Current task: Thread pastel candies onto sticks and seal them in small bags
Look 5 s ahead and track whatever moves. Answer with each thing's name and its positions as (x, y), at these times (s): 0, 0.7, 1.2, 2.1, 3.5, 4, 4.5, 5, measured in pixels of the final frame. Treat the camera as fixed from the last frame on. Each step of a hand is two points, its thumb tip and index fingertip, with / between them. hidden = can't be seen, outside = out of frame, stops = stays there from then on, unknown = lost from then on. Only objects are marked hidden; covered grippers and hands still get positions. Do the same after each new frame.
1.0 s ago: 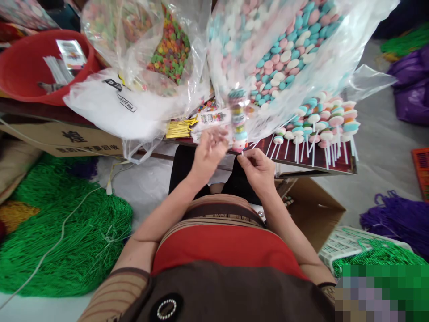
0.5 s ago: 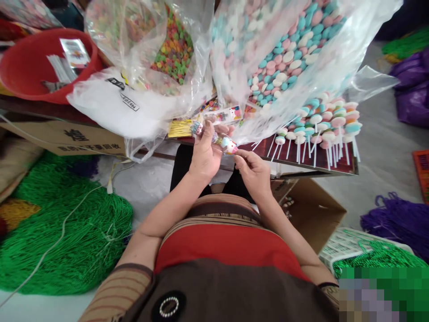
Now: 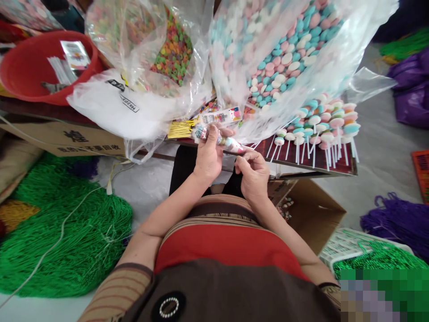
pastel candy skewer: (225, 141) (221, 143) (224, 147) (220, 151) (226, 151) (225, 154) (228, 156) (229, 159)
small clear printed candy bag: (216, 138) (213, 137) (215, 142) (214, 139) (221, 136) (220, 146) (223, 149) (224, 153)
left hand: (212, 119)/(220, 128) (199, 113)/(214, 123) (206, 118)/(219, 129) (215, 116)/(220, 129) (230, 127)/(232, 133) (209, 113)/(212, 112) (219, 123)/(220, 114) (220, 128)/(221, 115)
right hand: (237, 156)/(245, 162) (236, 159)/(233, 154) (233, 159)/(233, 161) (227, 162)/(226, 168) (230, 160)/(226, 160) (231, 163)/(227, 160) (232, 162)/(227, 160) (231, 165)/(226, 171)

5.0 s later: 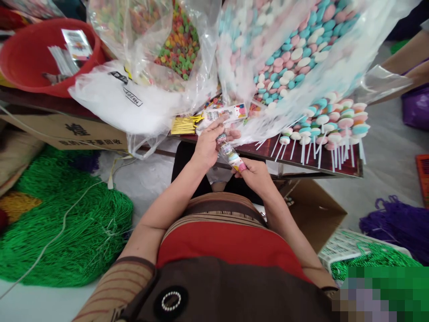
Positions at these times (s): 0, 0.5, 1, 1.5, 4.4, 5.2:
pastel candy skewer: (233, 157) (243, 153) (239, 152) (231, 149) (233, 152) (242, 168)
small clear printed candy bag: (228, 150) (239, 143) (235, 142) (226, 140) (229, 144) (252, 149)
left hand: (225, 124)/(226, 111) (229, 124)/(228, 127) (223, 120)/(223, 128) (225, 116)/(223, 119) (223, 128)/(221, 124) (254, 157)/(250, 155)
right hand: (235, 163)/(229, 169) (246, 158)/(239, 159) (242, 163)/(236, 153) (237, 158)/(228, 155) (239, 160)/(235, 154) (273, 133)/(255, 122)

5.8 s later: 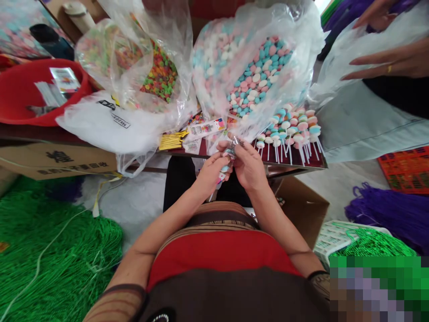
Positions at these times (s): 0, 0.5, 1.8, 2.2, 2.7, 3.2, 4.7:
pastel candy skewer: (224, 169) (229, 167) (220, 150) (220, 151) (220, 152) (219, 153) (210, 156)
small clear printed candy bag: (228, 155) (239, 152) (229, 125) (228, 124) (227, 124) (227, 129) (199, 148)
left hand: (232, 158)/(228, 159) (231, 174)/(227, 170) (220, 155)/(217, 148) (221, 156)/(218, 150) (221, 157)/(218, 151) (221, 156)/(217, 147) (207, 144)/(206, 140)
right hand: (235, 143)/(227, 135) (250, 128)/(246, 122) (229, 148)/(233, 140) (225, 149)/(226, 152) (224, 150)/(227, 152) (225, 155)/(225, 157) (219, 163)/(215, 156)

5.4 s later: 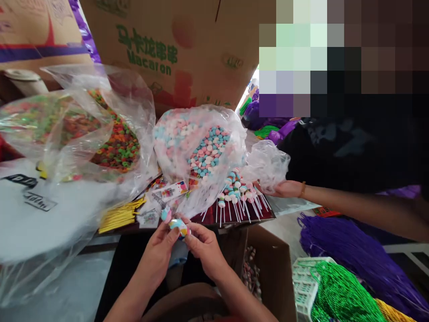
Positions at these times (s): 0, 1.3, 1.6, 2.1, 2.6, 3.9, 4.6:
pastel candy skewer: (176, 224) (185, 205) (184, 205) (185, 208) (199, 204) (188, 209) (177, 226)
small clear printed candy bag: (168, 218) (177, 199) (178, 200) (179, 201) (192, 201) (183, 199) (168, 218)
left hand: (178, 226)/(176, 216) (187, 209)/(182, 205) (188, 207)/(184, 206) (191, 212)/(189, 211) (193, 213)/(191, 203) (184, 225)/(189, 225) (173, 217)/(177, 212)
right hand: (186, 234)/(179, 227) (199, 212)/(191, 209) (196, 214)/(188, 208) (193, 221)/(187, 219) (202, 212)/(202, 206) (197, 224)/(195, 215) (186, 235)/(184, 224)

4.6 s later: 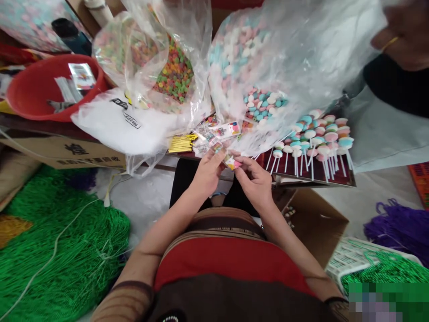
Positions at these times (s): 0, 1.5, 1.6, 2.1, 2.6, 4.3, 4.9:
pastel candy skewer: (227, 158) (223, 156) (223, 155) (226, 158) (222, 157) (226, 151) (224, 142)
small clear printed candy bag: (220, 149) (215, 150) (216, 149) (219, 155) (215, 154) (222, 148) (220, 135)
left hand: (225, 148)/(228, 147) (217, 142)/(224, 144) (216, 142)/(223, 142) (226, 155)/(232, 151) (225, 153)/(229, 151) unknown
right hand: (236, 168)/(234, 159) (239, 168)/(235, 168) (238, 167)/(234, 166) (241, 162)/(240, 160) (234, 169)/(238, 173) (244, 169)/(235, 158) (236, 171)/(232, 174)

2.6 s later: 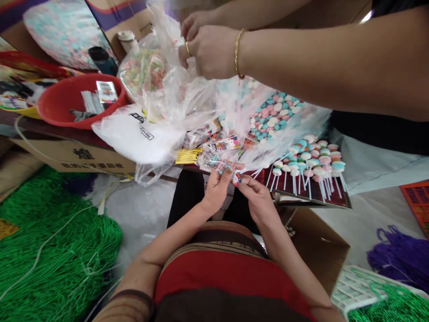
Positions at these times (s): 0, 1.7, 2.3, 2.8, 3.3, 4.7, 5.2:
pastel candy skewer: (227, 171) (232, 165) (231, 157) (227, 156) (231, 162) (246, 189) (255, 181)
small clear printed candy bag: (221, 167) (228, 163) (228, 150) (225, 151) (229, 155) (246, 186) (257, 179)
right hand: (238, 182)/(242, 187) (248, 183)/(240, 173) (240, 185)/(235, 187) (240, 183)/(236, 184) (237, 187)/(233, 192) (249, 180)/(252, 166) (265, 167)/(273, 155)

